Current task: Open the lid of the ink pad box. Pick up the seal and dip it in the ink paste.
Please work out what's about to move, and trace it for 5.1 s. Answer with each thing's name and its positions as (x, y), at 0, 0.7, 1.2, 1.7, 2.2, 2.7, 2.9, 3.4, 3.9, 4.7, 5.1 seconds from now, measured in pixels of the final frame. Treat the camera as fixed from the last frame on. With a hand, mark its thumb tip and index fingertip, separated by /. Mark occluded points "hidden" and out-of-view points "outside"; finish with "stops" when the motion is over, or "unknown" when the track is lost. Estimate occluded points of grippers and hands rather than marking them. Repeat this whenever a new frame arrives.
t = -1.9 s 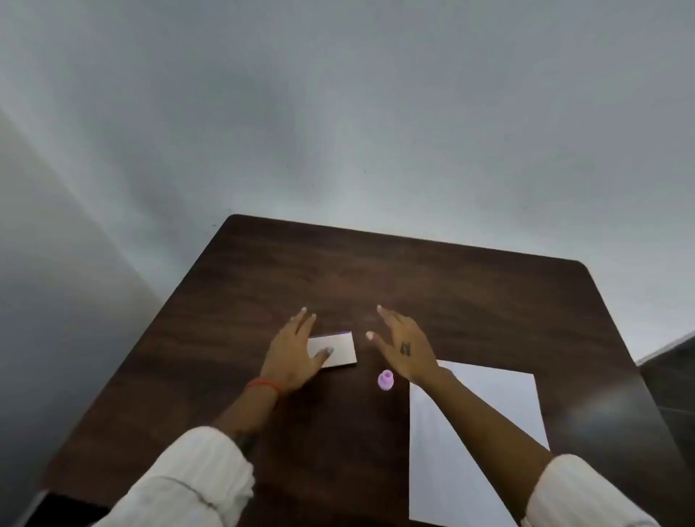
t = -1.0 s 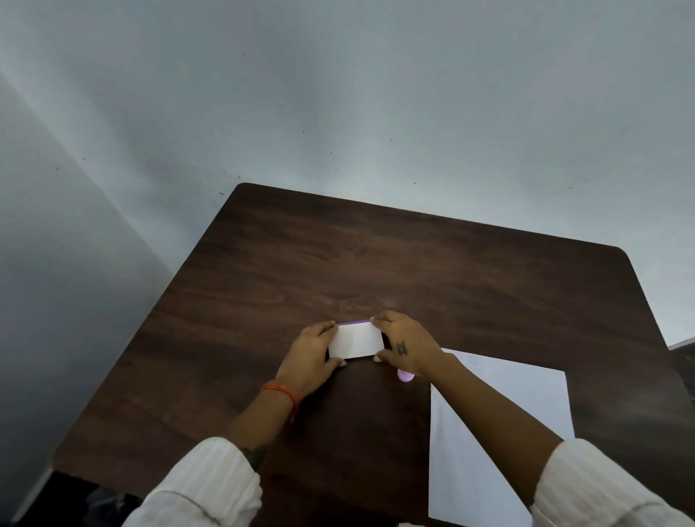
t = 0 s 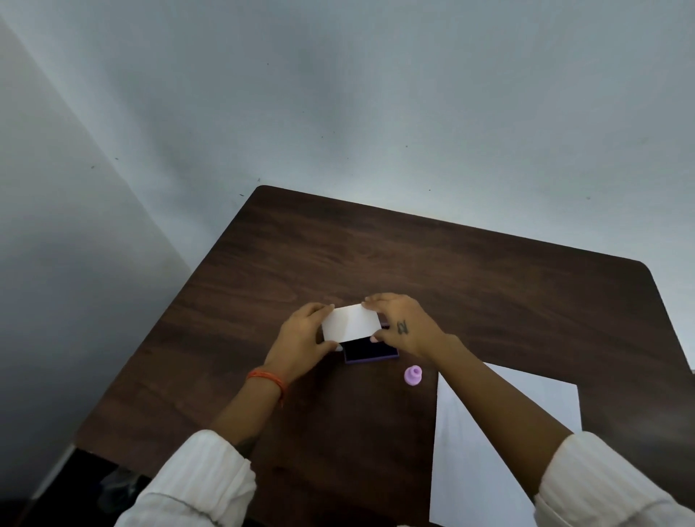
white ink pad lid: (351, 323) (300, 355) (293, 356) stops
small pink seal stamp: (414, 373) (414, 373) (414, 373) (416, 372) (415, 371) (425, 373) (427, 373) (422, 373) (423, 378) (445, 383) (430, 373)
left hand: (339, 342)/(331, 299) (294, 379)/(284, 337) (360, 349)/(349, 302) (405, 383)/(401, 353) (407, 380)/(409, 362) (415, 381)/(414, 360) (417, 382)/(414, 365) (417, 383)/(414, 365) (418, 389)/(415, 371) (412, 400)/(408, 371) (372, 369)/(356, 329)
right hand: (373, 334)/(365, 298) (326, 366)/(314, 330) (356, 329)/(358, 292) (405, 364)/(411, 363) (407, 368)/(411, 369) (415, 374)/(418, 366) (416, 370)/(415, 364) (420, 362)/(419, 362) (421, 369)/(421, 367) (445, 377)/(444, 371) (423, 374)/(427, 363)

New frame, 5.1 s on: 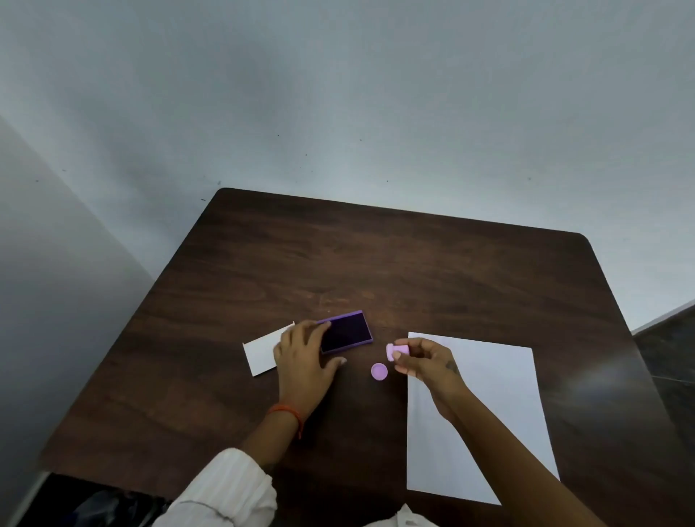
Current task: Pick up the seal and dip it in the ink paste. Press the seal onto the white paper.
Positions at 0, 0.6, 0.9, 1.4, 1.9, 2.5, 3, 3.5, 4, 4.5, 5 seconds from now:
small pink seal stamp: (397, 351) (328, 338) (326, 340) (326, 340) (323, 330) (323, 328) (324, 336) (324, 336) (365, 309) (484, 343) (491, 338)
left hand: (343, 354)/(325, 317) (330, 351)/(316, 311) (331, 351)/(317, 312) (332, 351)/(318, 313) (331, 350)/(317, 312) (331, 350)/(318, 313) (331, 350)/(317, 311) (329, 351)/(317, 313) (338, 349)/(316, 299) (424, 355)/(411, 313) (446, 375)/(426, 325)
right hand: (391, 352)/(395, 343) (332, 336)/(327, 331) (333, 346)/(321, 325) (329, 340)/(324, 331) (331, 338)/(324, 322) (327, 334)/(325, 322) (328, 339)/(323, 323) (325, 347)/(321, 321) (366, 316)/(362, 307) (485, 344)/(477, 337) (482, 334)/(486, 331)

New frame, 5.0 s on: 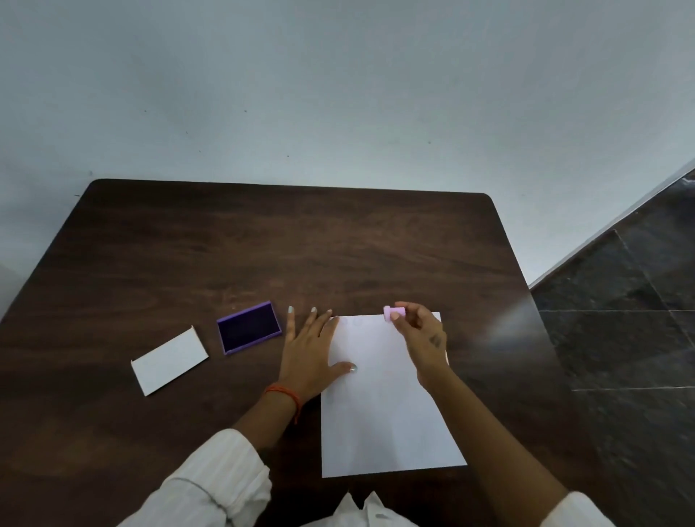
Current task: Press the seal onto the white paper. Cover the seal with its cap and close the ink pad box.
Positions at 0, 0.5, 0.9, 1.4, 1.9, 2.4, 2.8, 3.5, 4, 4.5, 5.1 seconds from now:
small pink seal stamp: (394, 313) (377, 318) (371, 319) (369, 323) (375, 317) (363, 323) (329, 360) (325, 357) (310, 352) (309, 351) (310, 346)
left hand: (359, 356)/(337, 307) (359, 358)/(336, 309) (360, 355)/(336, 308) (357, 354)/(336, 308) (356, 356)/(336, 308) (306, 361)/(285, 313) (294, 385)/(278, 343) (296, 369)/(292, 347) (293, 360)/(292, 338) (296, 363)/(293, 341) (296, 358)/(292, 336)
right hand: (388, 310)/(394, 305) (373, 314)/(378, 310) (370, 323)/(372, 310) (370, 323)/(371, 311) (371, 313)/(374, 312) (362, 324)/(352, 322) (330, 362)/(319, 361) (325, 357)/(317, 352) (299, 352)/(300, 342) (297, 353)/(295, 345) (296, 347)/(299, 346)

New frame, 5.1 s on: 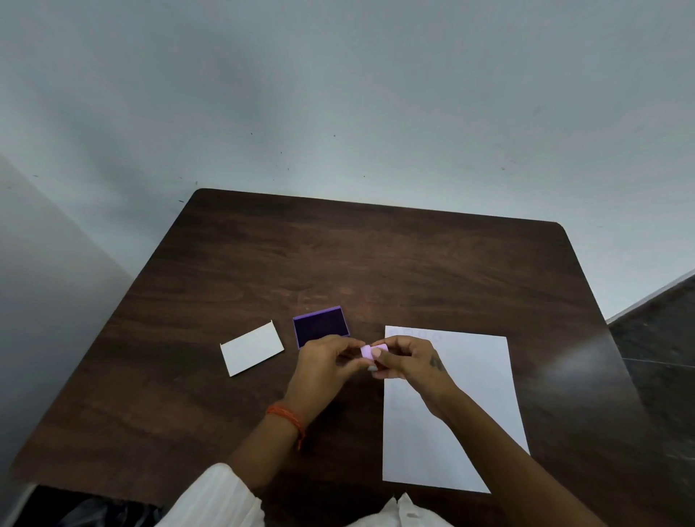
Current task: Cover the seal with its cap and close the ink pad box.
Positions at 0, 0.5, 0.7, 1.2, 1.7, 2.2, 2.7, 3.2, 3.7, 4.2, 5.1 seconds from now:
white ink pad lid: (252, 348) (252, 348) (252, 348) (252, 348) (252, 348) (252, 348) (252, 348) (252, 348) (245, 350) (295, 329) (320, 330)
small pink seal stamp: (378, 351) (374, 352) (376, 352) (375, 355) (374, 352) (370, 352) (362, 355) stops
left hand: (370, 358)/(365, 337) (371, 358)/(366, 340) (370, 359)/(364, 340) (370, 364)/(363, 345) (368, 360)/(363, 342) (355, 368)/(347, 332) (347, 367)/(341, 332) (282, 344)/(264, 306) (244, 369)/(231, 337) (284, 342)/(275, 308) (310, 345)/(301, 310)
right hand: (369, 349)/(369, 349) (373, 349)/(372, 349) (370, 350)/(371, 343) (370, 354)/(370, 347) (365, 351)/(367, 346) (363, 345)/(365, 351) (351, 346)/(359, 336) (290, 330)/(298, 290) (270, 354)/(254, 324) (309, 337)/(301, 304) (332, 339)/(324, 309)

